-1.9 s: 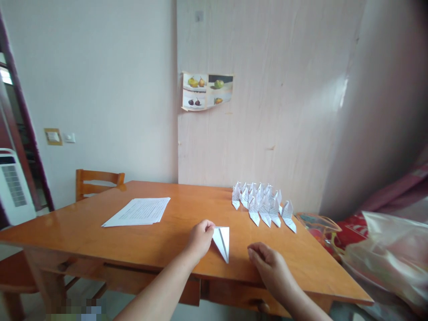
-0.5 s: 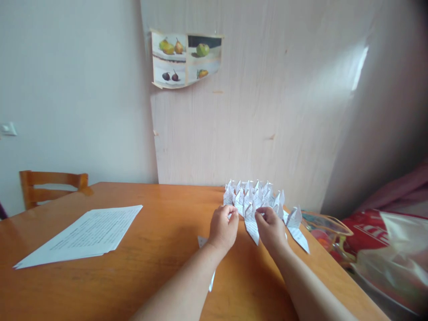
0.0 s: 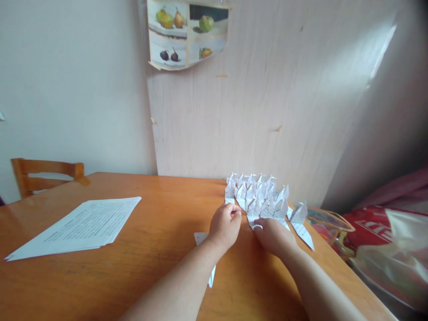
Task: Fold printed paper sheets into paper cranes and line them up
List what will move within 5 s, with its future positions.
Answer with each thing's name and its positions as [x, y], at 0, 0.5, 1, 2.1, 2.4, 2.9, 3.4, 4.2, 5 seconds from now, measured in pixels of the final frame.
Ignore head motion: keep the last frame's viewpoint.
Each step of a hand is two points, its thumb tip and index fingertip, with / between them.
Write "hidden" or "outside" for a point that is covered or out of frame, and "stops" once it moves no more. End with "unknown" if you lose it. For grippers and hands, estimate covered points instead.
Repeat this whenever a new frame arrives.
folded paper crane: [253, 214] [246, 228] [250, 239] [247, 248] stops
left hand: [238, 212]/[241, 214] [241, 218]/[239, 211] [248, 220]/[248, 221] [245, 216]/[242, 221] [245, 217]/[242, 220] [243, 217]/[241, 220] [245, 219]/[241, 219] [242, 217]/[239, 220] [241, 215]/[240, 216]
right hand: [259, 227]/[253, 228] [254, 245]/[254, 255] [252, 217]/[251, 211] [249, 220]/[245, 217] stops

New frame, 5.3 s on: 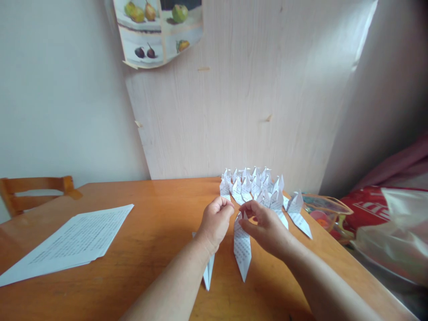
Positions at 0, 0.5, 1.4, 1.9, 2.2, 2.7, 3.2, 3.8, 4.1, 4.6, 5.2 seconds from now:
folded paper crane: [242, 249] [242, 248] [243, 249] [243, 250] [244, 250] [243, 250] [243, 249] [243, 247] [243, 247] [243, 245] [244, 222]
left hand: [233, 210]/[233, 211] [238, 212]/[238, 216] [238, 218]/[236, 222] [240, 218]/[236, 222] [242, 218]/[238, 220] [236, 214]/[237, 219] [235, 219]/[236, 216] [236, 233]/[236, 219] [235, 231]/[234, 218] [235, 232]/[234, 218] [242, 229]/[233, 220]
right hand: [243, 220]/[240, 215] [245, 218]/[243, 219] [243, 218]/[242, 218] [244, 218]/[241, 218] [245, 218]/[241, 218] [243, 217]/[240, 217] [248, 223]/[245, 218] [259, 230]/[256, 228] [254, 233]/[252, 228] [250, 229]/[248, 227] [254, 214]/[255, 213]

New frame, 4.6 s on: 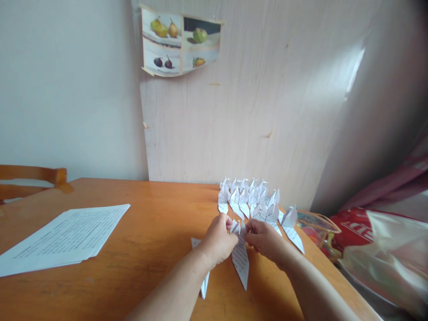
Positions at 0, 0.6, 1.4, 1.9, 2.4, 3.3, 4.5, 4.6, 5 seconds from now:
folded paper crane: [240, 255] [242, 232] [239, 216] [241, 217] [243, 218] [246, 215] [244, 220] stops
left hand: [232, 241]/[233, 227] [240, 238]/[232, 229] [242, 221]/[235, 217] unknown
right hand: [248, 239]/[245, 237] [252, 225]/[254, 224] [270, 209]/[269, 202] [273, 208]/[271, 202] [273, 207]/[271, 202] [274, 207]/[270, 204] [233, 246]/[230, 250] stops

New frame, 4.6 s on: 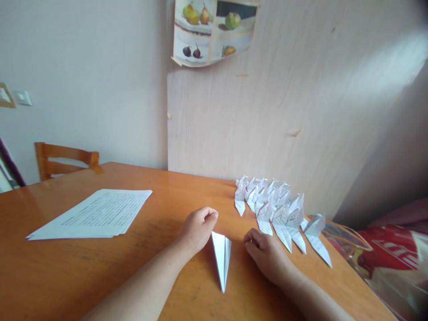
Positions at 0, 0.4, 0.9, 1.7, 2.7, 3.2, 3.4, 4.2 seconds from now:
partly folded kite-shaped paper: [222, 256] [222, 256] [222, 256] [222, 256] [222, 256] [223, 268] [227, 267] [229, 260]
left hand: [217, 215]/[218, 221] [217, 212]/[216, 220] [216, 211]/[216, 219] [217, 211]/[216, 219] [218, 215]/[217, 223] [224, 236]/[222, 230] [224, 241]/[226, 231] [232, 228]/[229, 225]
right hand: [251, 245]/[248, 248] [251, 246]/[247, 248] [251, 247]/[247, 249] [251, 249]/[245, 249] [250, 249]/[246, 251] [250, 248]/[246, 251] [246, 242]/[245, 250] [240, 241]/[239, 247]

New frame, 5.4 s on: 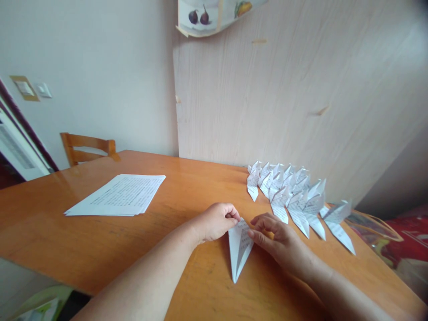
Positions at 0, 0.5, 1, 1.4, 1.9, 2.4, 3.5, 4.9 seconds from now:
left hand: [240, 221]/[240, 223] [236, 226]/[241, 226] [245, 224]/[232, 230] [222, 235]/[228, 233] [220, 237]/[228, 237] [222, 238]/[226, 239] [246, 236]/[227, 236] [234, 224]/[234, 224]
right hand: [250, 231]/[255, 238] [259, 244]/[249, 242] [259, 246]/[246, 243] [259, 247]/[249, 249] [254, 269]/[252, 267] [253, 263]/[251, 265] [260, 231]/[260, 240] [257, 233]/[262, 237]

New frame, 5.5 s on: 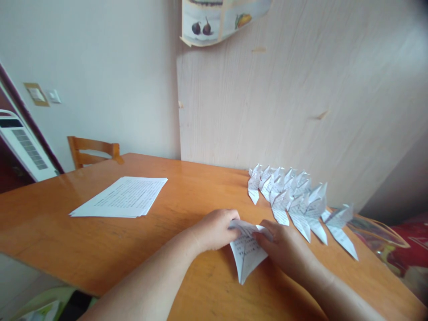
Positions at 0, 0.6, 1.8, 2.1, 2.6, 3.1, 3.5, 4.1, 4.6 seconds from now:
partly folded kite-shaped paper: [247, 249] [247, 246] [252, 252] [253, 249] [253, 250] [253, 253] stops
left hand: [240, 232]/[239, 229] [231, 226]/[233, 228] [234, 236]/[237, 239] [233, 237]/[238, 238] [232, 237]/[235, 237] [235, 238]/[235, 237] [236, 240]/[234, 237] [238, 241]/[236, 236] [240, 239]/[237, 235]
right hand: [258, 234]/[265, 243] [258, 233]/[266, 243] [256, 232]/[264, 242] [256, 232]/[260, 241] [255, 231]/[260, 242] [253, 226]/[253, 231] [254, 222]/[253, 230] [250, 225]/[261, 234] [272, 214]/[272, 223]

